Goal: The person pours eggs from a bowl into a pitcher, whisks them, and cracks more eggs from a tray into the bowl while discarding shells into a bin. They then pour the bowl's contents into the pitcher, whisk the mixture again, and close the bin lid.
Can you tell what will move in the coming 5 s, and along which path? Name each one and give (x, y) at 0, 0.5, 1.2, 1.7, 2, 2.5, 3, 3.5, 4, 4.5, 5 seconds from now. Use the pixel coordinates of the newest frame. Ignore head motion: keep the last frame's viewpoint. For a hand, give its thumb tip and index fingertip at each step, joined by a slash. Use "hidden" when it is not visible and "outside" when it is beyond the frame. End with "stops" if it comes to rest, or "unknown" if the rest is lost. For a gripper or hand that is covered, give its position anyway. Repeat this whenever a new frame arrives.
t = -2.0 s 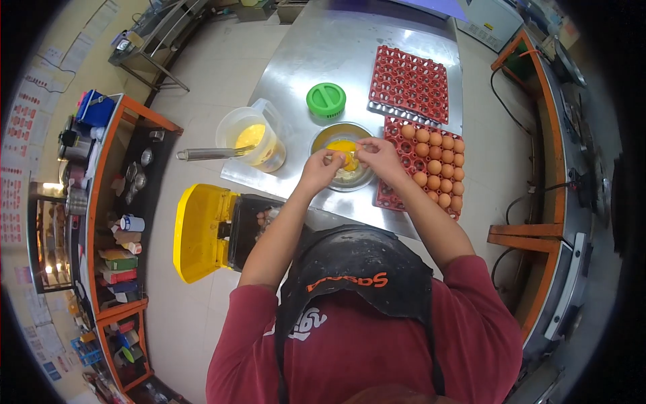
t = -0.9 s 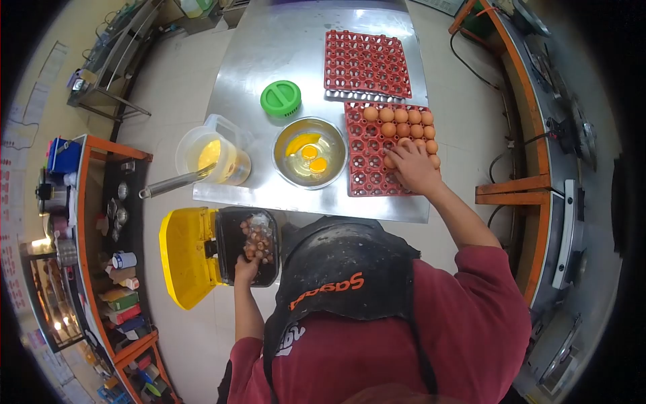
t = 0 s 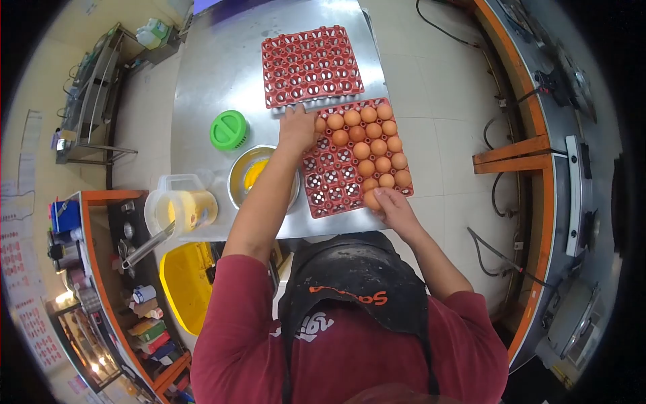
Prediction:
brown egg: (319, 124) (317, 166) (313, 181) (268, 196) (245, 204) (253, 192) (254, 183) (230, 211) (226, 285) hidden hidden
brown egg: (373, 199) (327, 157) (343, 161) (332, 177) (346, 175) stops
brown egg: (340, 137) (340, 137) (340, 137) (340, 137) (340, 137) (340, 137) (340, 137) (340, 137) (339, 136) (337, 134) (384, 187)
left hand: (318, 135)/(316, 118) (333, 173)/(328, 155) (324, 194)/(317, 173) (279, 210)/(266, 183) (253, 218)/(238, 193) (256, 204)/(251, 190) (250, 193)/(245, 176) (239, 216)/(229, 199) (225, 286)/(228, 282) (302, 236)/(300, 228) (352, 173)/(349, 162)
right hand: (375, 191)/(370, 201) (324, 169)/(333, 146) (329, 180)/(343, 160) (305, 196)/(304, 170) (253, 211)/(247, 193) (259, 195)/(254, 182) (260, 190)/(251, 176) (238, 226)/(226, 210) (315, 179)/(306, 164) (339, 144)/(337, 126) (389, 179)/(381, 186)

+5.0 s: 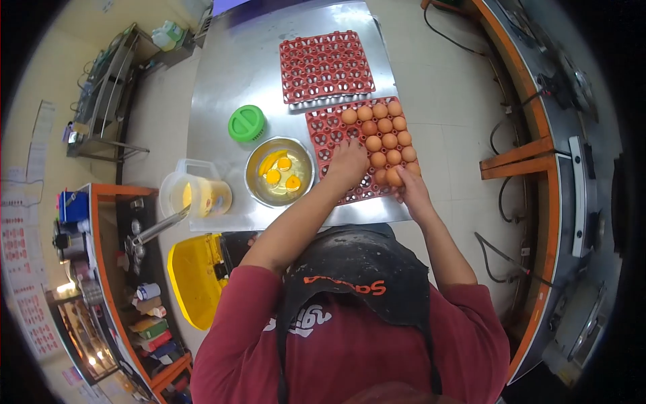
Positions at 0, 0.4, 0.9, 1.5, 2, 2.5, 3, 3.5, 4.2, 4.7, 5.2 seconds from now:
brown egg: (359, 162) (350, 162) (345, 164) (278, 180) (267, 184) (273, 180) (238, 193) (250, 276) hidden hidden hidden
brown egg: (395, 177) (362, 154) (367, 136) hidden hidden (332, 172) (332, 172) (332, 172) (343, 167) (346, 161) (334, 168)
brown egg: (349, 116) (349, 116) (349, 116) (349, 116) (349, 116) (349, 116) (349, 116) (347, 117) (378, 150) (363, 150) (363, 143)
left hand: (365, 164)/(362, 154) (361, 169)/(354, 152) (351, 174)/(341, 157) (276, 183)/(277, 173) (270, 191)/(266, 180) (275, 187)/(270, 174) (241, 200)/(238, 189) (237, 273)/(246, 275) (344, 173)/(339, 158) (357, 171)/(351, 157) (348, 175)/(341, 160)
right hand: (400, 167)/(392, 175) (360, 165)/(369, 144) (373, 134)/(367, 138) (281, 176)/(284, 179) (270, 190)/(268, 176) (273, 185)/(270, 174) (247, 204)/(233, 180) (339, 131)/(330, 116) (374, 151)/(375, 146) (361, 162)/(374, 143) (351, 157)/(367, 141)

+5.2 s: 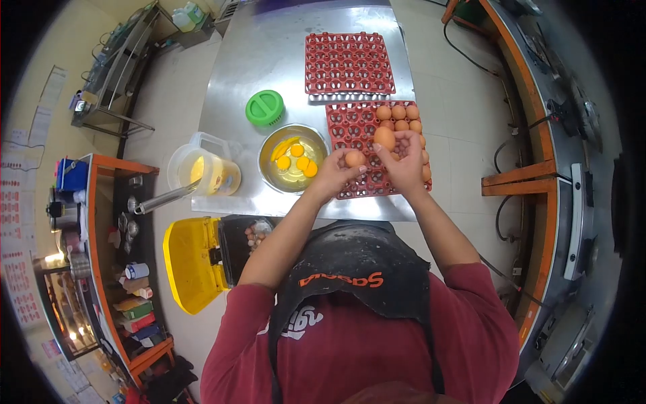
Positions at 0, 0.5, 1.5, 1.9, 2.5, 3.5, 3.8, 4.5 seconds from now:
brown egg: (354, 159) (330, 157) (286, 162) (284, 163) (283, 156) (282, 153) (279, 144) (216, 271)
brown egg: (384, 138) (371, 144) stops
left hand: (365, 167)/(360, 153) (343, 169)/(334, 143) (292, 171)/(289, 156) (288, 172)/(288, 159) (287, 162)/(287, 156) (285, 158)/(286, 148) (283, 153)/(283, 137) (214, 273)/(220, 259)
right hand: (373, 150)/(389, 137) (363, 146)/(369, 130) (291, 168)/(292, 156) (288, 168)/(290, 156) (291, 161)/(290, 149) (289, 157)/(287, 145) (293, 147)/(283, 135) (223, 271)/(222, 265)

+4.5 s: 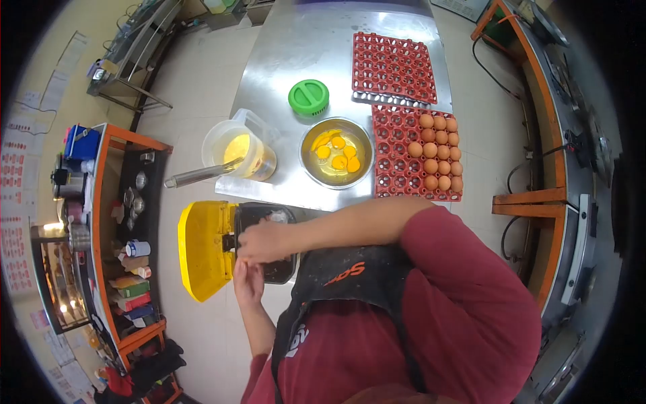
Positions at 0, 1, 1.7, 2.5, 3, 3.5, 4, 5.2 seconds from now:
brown egg: (415, 149) (415, 149) (413, 147) (387, 147) (331, 148) (335, 150) (335, 152) (329, 140)
brown egg: (431, 183) (434, 179) (462, 146) (417, 147) stops
left hand: (242, 262)/(247, 247) (403, 168)/(404, 148) (424, 156)/(419, 141) (396, 161)/(392, 136) (335, 158)/(330, 137) (333, 158)/(330, 143) (334, 161)/(330, 147) (327, 154)/(317, 135)
right hand: (254, 260)/(252, 253) (436, 189)/(435, 175) (457, 153)/(462, 139) (415, 151)/(419, 136) (338, 154)/(333, 138) (338, 158)/(332, 141) (337, 160)/(333, 147) (344, 147)/(341, 122)

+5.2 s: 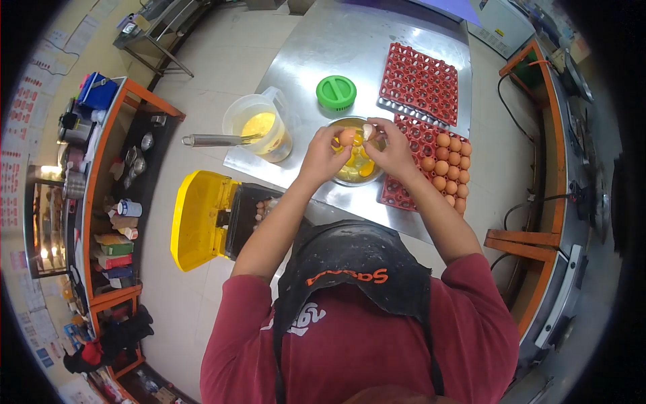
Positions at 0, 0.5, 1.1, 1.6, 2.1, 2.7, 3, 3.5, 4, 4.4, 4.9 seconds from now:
brown egg: (351, 135) (262, 219) hidden hidden hidden hidden hidden hidden hidden hidden hidden
brown egg: (428, 164) (428, 164) (428, 164) (429, 163) (430, 167) (413, 158) (393, 156) (358, 152) (359, 153) (362, 151) (364, 141)
brown egg: (439, 183) (439, 183) (440, 183) (455, 199) (454, 165) (443, 156) (431, 162) stops
left hand: (347, 148)/(342, 128) (261, 224)/(265, 214) (350, 206)/(348, 194) (428, 172)/(435, 154) (437, 177)/(435, 162) (421, 172)/(417, 154) (401, 172)/(398, 146) (357, 165)/(356, 140) (358, 161)/(360, 145) (359, 160)/(361, 144) (353, 152)/(362, 130)
right hand: (365, 145)/(367, 121) (322, 193)/(313, 172) (445, 192)/(446, 178) (457, 198)/(458, 190) (448, 171)/(461, 159) (438, 162)/(446, 151) (422, 164)/(429, 146) (362, 159)/(359, 144) (361, 159)/(362, 147) (362, 159)/(362, 146) (370, 150)/(366, 132)

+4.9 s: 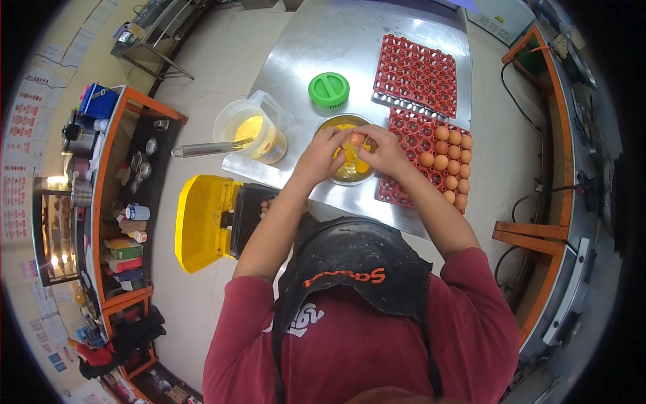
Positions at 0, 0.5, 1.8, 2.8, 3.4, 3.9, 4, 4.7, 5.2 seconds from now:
brown egg: (354, 139) (302, 174) hidden hidden hidden hidden hidden hidden hidden
brown egg: (427, 159) (427, 159) (433, 158) (433, 175) (427, 174) (421, 173) (421, 173) hidden hidden
brown egg: (440, 162) (440, 162) (457, 187) (442, 159) (337, 146) (347, 147) (348, 148) (347, 145) (345, 137)
left hand: (344, 152)/(351, 129) (301, 180)/(300, 166) (425, 167)/(428, 148) (428, 164)/(422, 145) (337, 157)/(328, 138) (347, 156)/(342, 137) (345, 158)/(340, 139) (345, 154)/(341, 137) (338, 150)/(337, 126)
right hand: (361, 149)/(357, 130) (337, 179)/(332, 152) (462, 187)/(459, 184) (456, 152)/(442, 154) (342, 156)/(340, 140) (347, 153)/(347, 140) (348, 154)/(348, 141) (351, 151)/(347, 139) (355, 144)/(350, 128)

